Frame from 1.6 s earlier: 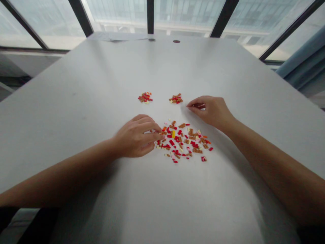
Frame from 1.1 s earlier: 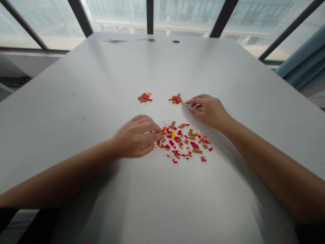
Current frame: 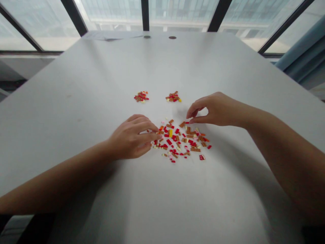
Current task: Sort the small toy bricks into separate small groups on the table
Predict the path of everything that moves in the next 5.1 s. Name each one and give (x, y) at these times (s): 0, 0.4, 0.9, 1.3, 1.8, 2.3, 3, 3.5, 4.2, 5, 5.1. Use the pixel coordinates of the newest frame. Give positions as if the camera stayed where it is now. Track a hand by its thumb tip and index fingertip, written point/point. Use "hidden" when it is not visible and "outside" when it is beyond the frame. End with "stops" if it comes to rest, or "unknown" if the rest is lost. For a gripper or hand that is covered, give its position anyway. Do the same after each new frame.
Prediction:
right hand: (190, 121)/(188, 121) (184, 121)/(181, 123) (189, 125)/(188, 127) (191, 129)/(190, 127) (193, 133)/(192, 131) (199, 130)/(198, 129) (199, 130)/(200, 128) (196, 133)/(197, 131) (189, 137)/(189, 136) (195, 138)/(191, 145) (196, 139)/(191, 145)

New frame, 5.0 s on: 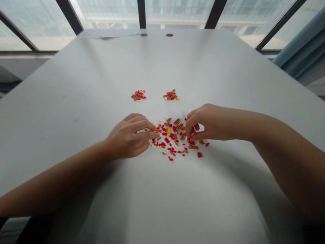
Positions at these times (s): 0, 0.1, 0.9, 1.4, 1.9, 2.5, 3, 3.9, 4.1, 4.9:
small red brick: (189, 140) (189, 140) (188, 139) (186, 106) (177, 98) stops
small red brick: hidden hidden hidden hidden hidden hidden hidden hidden (163, 124) (173, 91)
long yellow brick: (169, 131) (169, 131) (169, 131) (169, 131) (169, 131) (169, 131) (167, 132) (174, 133) stops
left hand: (150, 136)/(160, 137) (150, 136)/(160, 137) (149, 136)/(159, 137) (148, 137)/(158, 138) (149, 136)/(156, 138) (151, 133)/(157, 135) (149, 134)/(152, 125) (152, 144)/(156, 131) stops
right hand: (192, 136)/(189, 143) (194, 137)/(189, 143) (195, 134)/(189, 142) (188, 107)/(185, 108) (179, 95)/(179, 97) (175, 133)/(172, 132) (169, 133)/(169, 133) (166, 136)/(166, 140) (170, 126)/(168, 128) (173, 92)/(172, 92)

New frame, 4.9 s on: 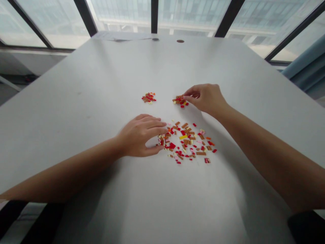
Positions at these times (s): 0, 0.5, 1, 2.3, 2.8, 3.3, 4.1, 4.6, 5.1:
small red brick: (185, 96) (193, 97) stops
left hand: (163, 144)/(168, 133) (164, 143)/(168, 132) (165, 142)/(166, 134) (168, 154)/(171, 126) (169, 152)/(168, 126) (155, 133)/(163, 131) (157, 141)/(170, 138) (160, 141)/(172, 135) (163, 143)/(171, 133)
right hand: (185, 98)/(183, 97) (185, 128)/(180, 130) (186, 145)/(180, 139) (194, 132)/(184, 129) (194, 131)/(184, 132) (202, 128)/(189, 133) (215, 123)/(202, 134) (199, 128)/(193, 130) (201, 126)/(190, 120)

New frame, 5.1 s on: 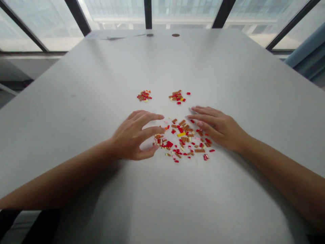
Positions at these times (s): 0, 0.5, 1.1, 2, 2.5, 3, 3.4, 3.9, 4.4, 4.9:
left hand: (156, 144)/(164, 133) (161, 157)/(171, 140) (166, 169)/(177, 143) (168, 165)/(178, 140) (169, 164)/(171, 126) stops
right hand: (197, 123)/(186, 118) (195, 129)/(184, 123) (195, 128)/(185, 124) (198, 131)/(182, 129) (197, 128)/(183, 122) (196, 129)/(182, 122) (205, 122)/(191, 128) (207, 126)/(191, 130) (218, 120)/(201, 133) (217, 122)/(196, 132)

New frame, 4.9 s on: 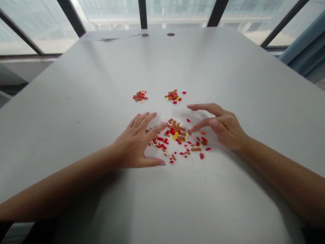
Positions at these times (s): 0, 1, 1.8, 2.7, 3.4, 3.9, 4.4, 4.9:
square red brick: (202, 156) (202, 156) (202, 156) (202, 156) (202, 156) (202, 156) (196, 153) (196, 154)
right hand: (210, 121)/(191, 132) (204, 130)/(194, 139) (178, 141)/(186, 130) (205, 122)/(198, 123) (208, 141)/(208, 139) (203, 141)/(201, 143) (201, 148)/(201, 143) (205, 145)/(201, 149)

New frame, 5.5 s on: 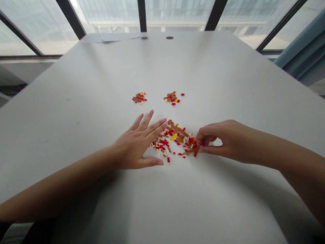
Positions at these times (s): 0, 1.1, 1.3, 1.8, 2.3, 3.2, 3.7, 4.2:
long yellow brick: (174, 137) (174, 137) (174, 137) (177, 139) (180, 140) (183, 139) stops
left hand: (165, 163)/(169, 123) (159, 154)/(163, 137) (159, 150)/(160, 138) (158, 143)/(158, 138) (160, 148)/(164, 138) (161, 148)/(159, 140) (161, 153)/(161, 143) (161, 153)/(162, 143)
right hand: (198, 147)/(197, 151) (196, 140)/(189, 139) (186, 137)/(181, 135) (181, 138)/(177, 138) (182, 136)/(177, 134) (179, 138)/(180, 139) (179, 139)/(179, 140) (177, 142)/(178, 141)

